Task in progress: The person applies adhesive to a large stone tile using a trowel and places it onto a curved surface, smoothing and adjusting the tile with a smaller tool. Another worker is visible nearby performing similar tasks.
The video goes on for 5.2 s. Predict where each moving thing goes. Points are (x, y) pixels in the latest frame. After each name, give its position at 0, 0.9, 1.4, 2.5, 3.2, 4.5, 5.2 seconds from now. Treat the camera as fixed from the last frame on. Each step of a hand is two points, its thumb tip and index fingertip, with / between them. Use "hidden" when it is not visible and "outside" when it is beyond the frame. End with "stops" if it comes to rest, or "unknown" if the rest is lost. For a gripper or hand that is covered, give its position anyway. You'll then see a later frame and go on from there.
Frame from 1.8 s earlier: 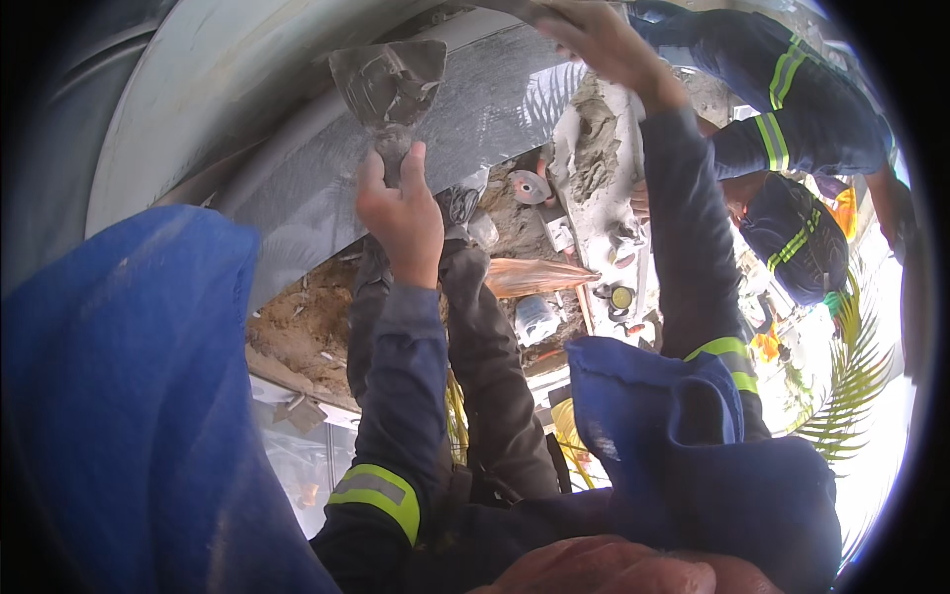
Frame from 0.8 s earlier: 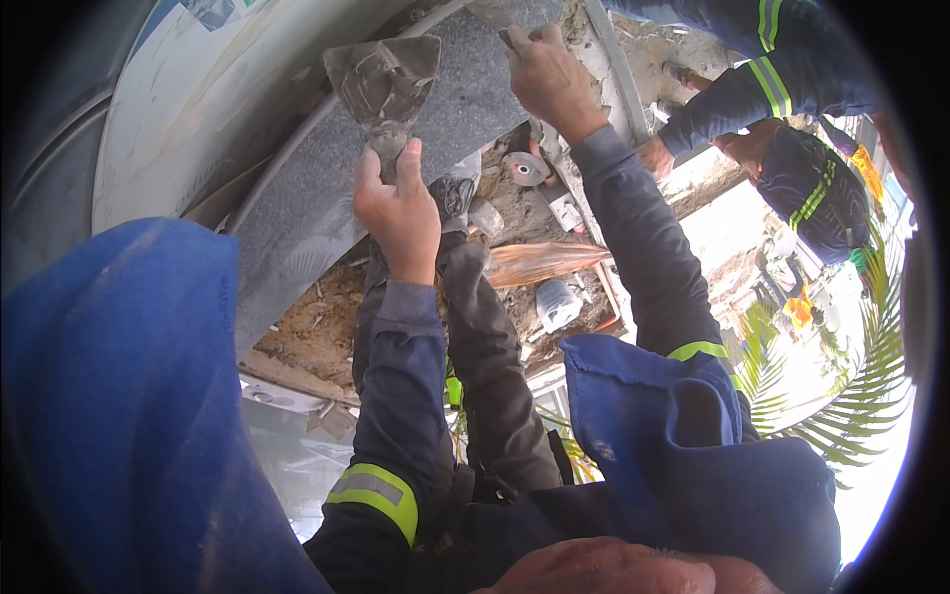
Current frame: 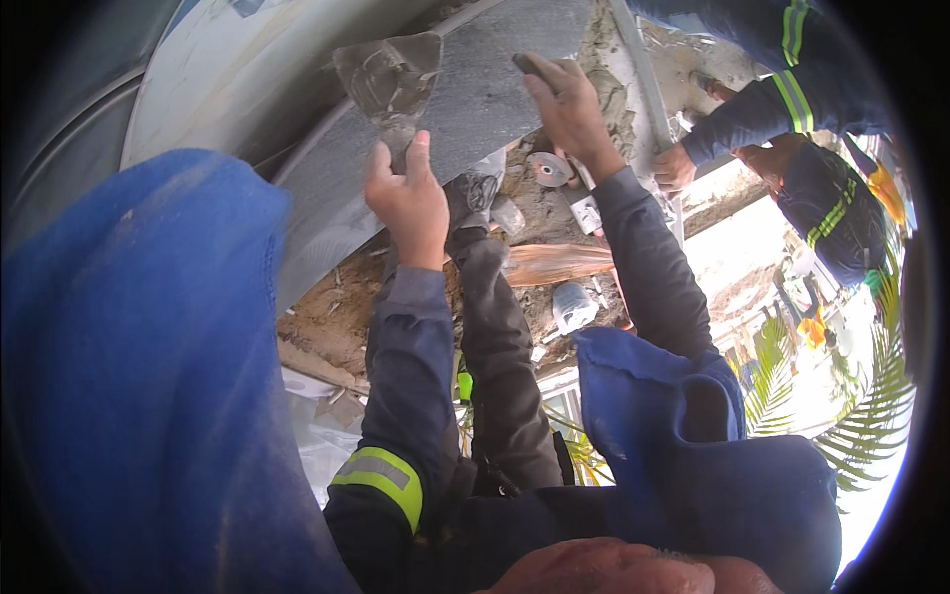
wide putty knife: (392, 98) (383, 97) (375, 107) (361, 113) (360, 117) (360, 114) (379, 114)
narrow putty knife: (517, 56) (524, 113) (516, 37) (484, 57) (485, 89) (528, 36) (496, 56)
left hand: (422, 134)/(412, 142) (407, 140)/(382, 141) (399, 147)/(380, 150) (386, 153)/(375, 159) (383, 154)/(370, 157) (385, 155)/(371, 153) (401, 154)/(386, 159)
right hand: (529, 79)/(530, 47) (560, 129)/(543, 107) (531, 55)/(527, 33) (500, 87)/(492, 61) (503, 113)/(490, 93) (546, 53)/(538, 26) (513, 81)/(500, 56)

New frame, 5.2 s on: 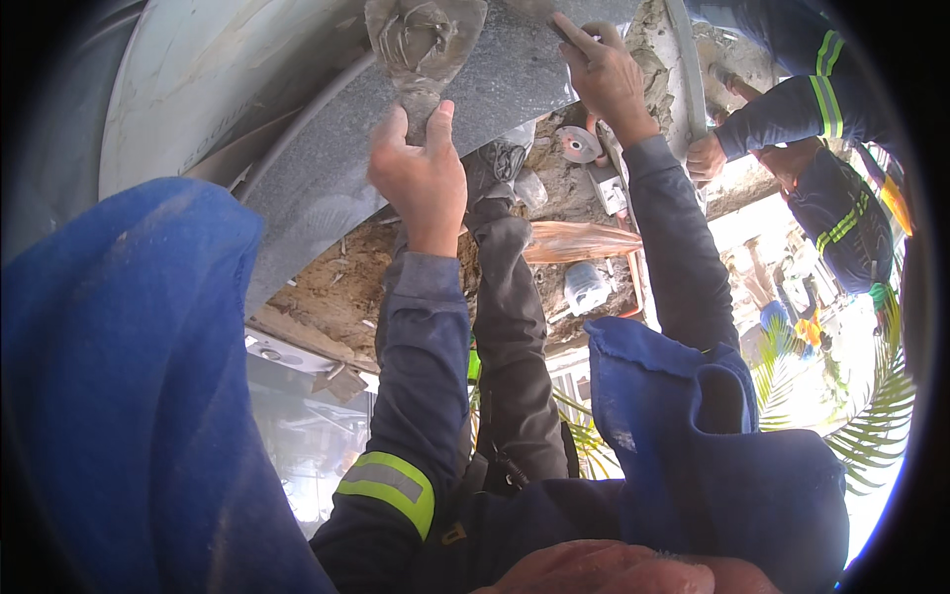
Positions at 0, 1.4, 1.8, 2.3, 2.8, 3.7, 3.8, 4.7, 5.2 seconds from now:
wide putty knife: (423, 59) (434, 60) (438, 59) (434, 56) (410, 43) (398, 108) (331, 238) (186, 545) (239, 536)
narrow putty knife: (549, 19) (550, 16) (557, 26) (585, 19) (575, 5) (802, 216) (800, 248) (806, 362) (816, 427)
left hand: (446, 106)/(424, 111) (457, 104)/(437, 105) (462, 104)/(442, 106) (457, 103)/(431, 97) (442, 90)/(425, 97) (414, 301)/(326, 299) (425, 417)/(344, 394) (268, 586)/(209, 532) (307, 575)/(242, 520)
right hand: (565, 48)/(554, 19) (563, 48)/(550, 22) (577, 61)/(565, 34) (579, 36)/(576, 7) (555, 27)/(554, 8) (803, 251)/(806, 210) (797, 289)/(799, 248) (785, 395)/(803, 359) (786, 460)/(810, 426)

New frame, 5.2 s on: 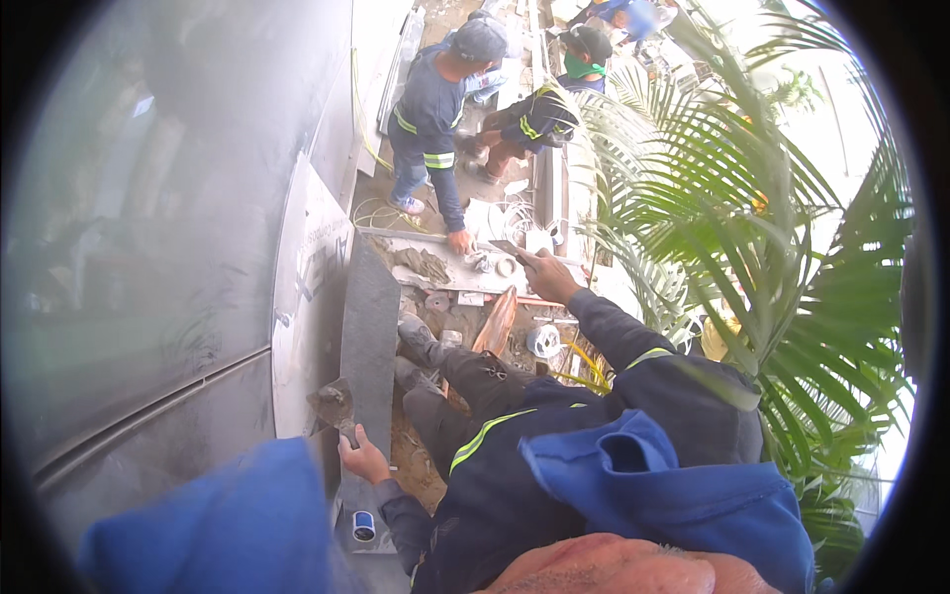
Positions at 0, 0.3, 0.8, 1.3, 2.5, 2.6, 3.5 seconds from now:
wide putty knife: (337, 410) (338, 430) (354, 465) (340, 410) (317, 324) (322, 318) (320, 355)
narrow putty knife: (509, 249) (508, 241) (497, 236) (461, 240) (366, 279) (375, 272) (334, 291)
left hand: (358, 427)/(346, 434) (357, 447)/(343, 450) (379, 474)/(371, 479) (364, 422)/(354, 427) (326, 342)/(312, 340) (332, 336)/(319, 335) (335, 365)/(326, 365)
right hand: (527, 270)/(518, 250) (521, 259)/(512, 238) (512, 249)/(493, 222) (486, 247)/(471, 233) (383, 285)/(372, 278) (393, 278)/(383, 270) (348, 295)/(340, 297)

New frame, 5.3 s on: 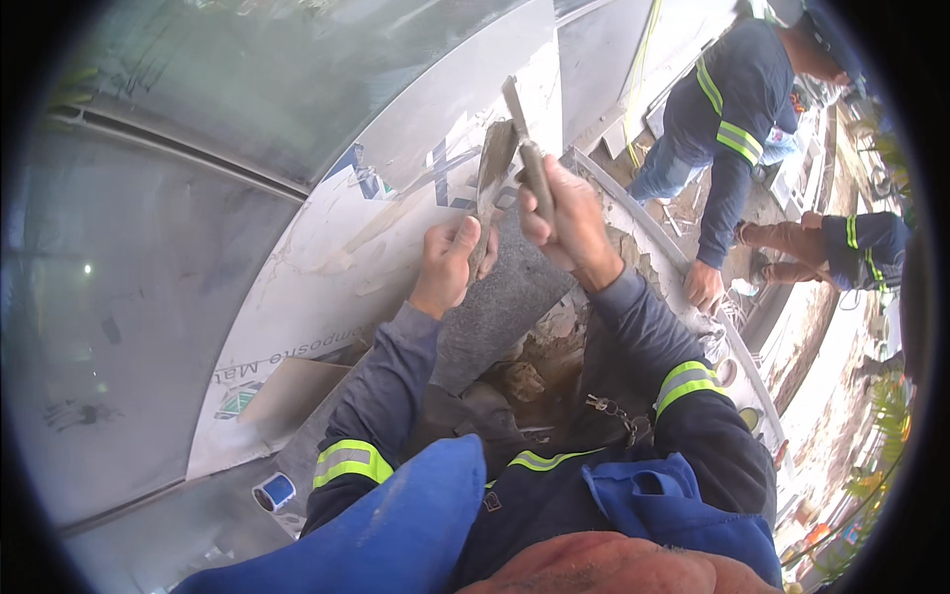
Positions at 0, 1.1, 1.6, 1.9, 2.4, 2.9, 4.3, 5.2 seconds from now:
wide putty knife: (491, 175) (445, 164) (437, 162) (451, 167) (457, 167) (434, 151) (355, 336) (347, 370)
narrow putty knife: (524, 134) (468, 162) (487, 147) (517, 135) (494, 170) (540, 147) (502, 229) (491, 238)
left hand: (469, 217)/(501, 220) (435, 202)/(459, 199) (430, 207)/(454, 198) (434, 218)/(461, 207) (449, 211)/(483, 212) (435, 200)/(411, 187) (376, 356)/(364, 355) (368, 382)/(368, 382)
right hand: (552, 162)/(519, 176) (508, 216)/(502, 167) (511, 190)/(506, 153) (542, 164)/(527, 142) (523, 191)/(498, 224) (564, 181)/(555, 162) (516, 226)/(517, 221) (501, 241)/(499, 233)

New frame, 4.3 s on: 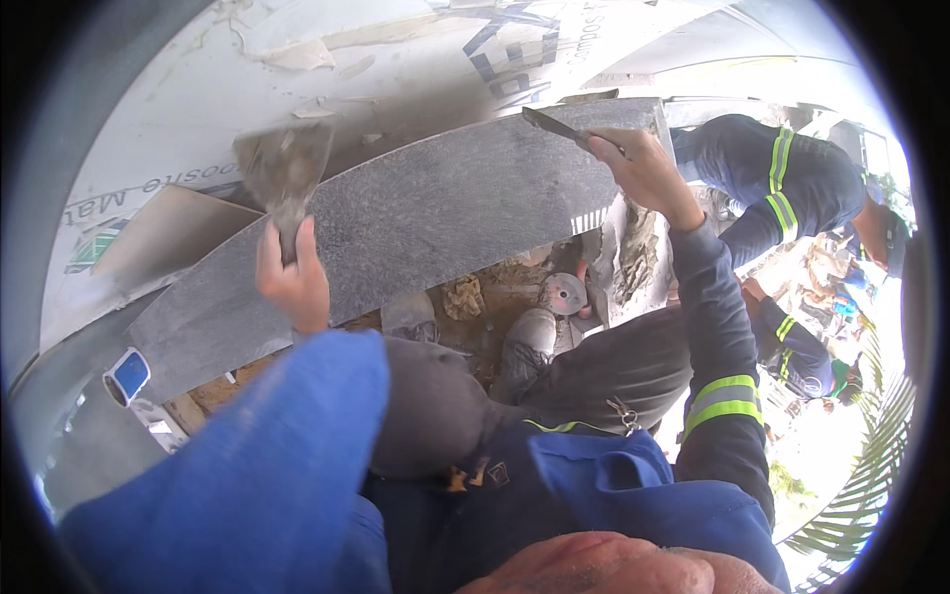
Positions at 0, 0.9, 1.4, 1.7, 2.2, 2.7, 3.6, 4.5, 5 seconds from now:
wide putty knife: (285, 181) (248, 225) (250, 224) (248, 225) (253, 221) (249, 227) (249, 223) (258, 215) (254, 224)
narrow putty knife: (567, 131) (544, 131) (512, 126) (498, 133) (513, 147) (562, 130) (556, 128) (531, 93) (466, 88)
left hand: (307, 221)/(288, 213) (275, 250)/(273, 248) (276, 250)/(272, 246) (276, 252)/(268, 248) (278, 251)/(268, 245) (277, 254)/(265, 249) (275, 252)/(265, 249) (285, 246)/(271, 239) (282, 253)/(276, 248)
right hand: (595, 141)/(588, 133) (560, 143)/(556, 130) (531, 156)/(526, 134) (516, 163)/(511, 137) (530, 176)/(526, 151) (576, 158)/(577, 138) (564, 163)/(569, 137) (564, 91)/(550, 73) (470, 78)/(475, 75)

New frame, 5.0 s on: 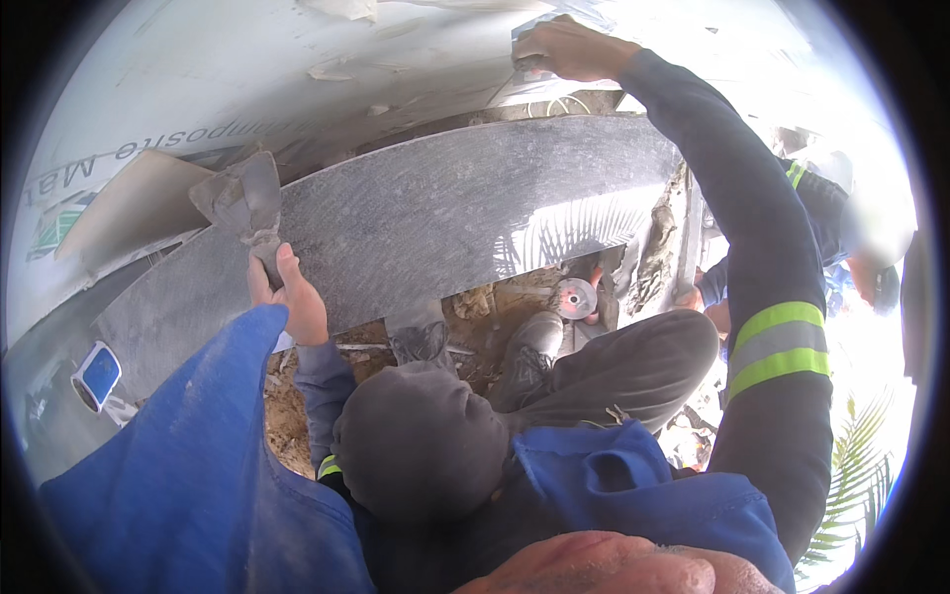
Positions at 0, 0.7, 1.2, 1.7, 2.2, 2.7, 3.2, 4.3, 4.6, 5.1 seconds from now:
wide putty knife: (246, 208) (240, 210) (237, 210) (229, 213) (404, 128) (562, 129) (477, 91) (260, 160) stops
narrow putty knife: (514, 74) (574, 93) (609, 100) (640, 102) (689, 122) (655, 155) (681, 157) (642, 134) (618, 148) (628, 141)
left hand: (281, 246)/(272, 238) (274, 249)/(253, 245) (278, 249)/(263, 252) (264, 254)/(244, 254) (390, 182)/(363, 162) (528, 167)/(513, 128) (448, 154)/(423, 129) (291, 206)/(270, 199) stops
right hand: (521, 65)/(525, 61) (587, 85)/(585, 85) (631, 91)/(625, 90) (658, 97)/(651, 94) (697, 148)/(696, 131) (679, 197)/(682, 156) (684, 174)/(684, 160) (655, 152)/(648, 141) (636, 170)/(627, 160) (639, 165)/(634, 152)

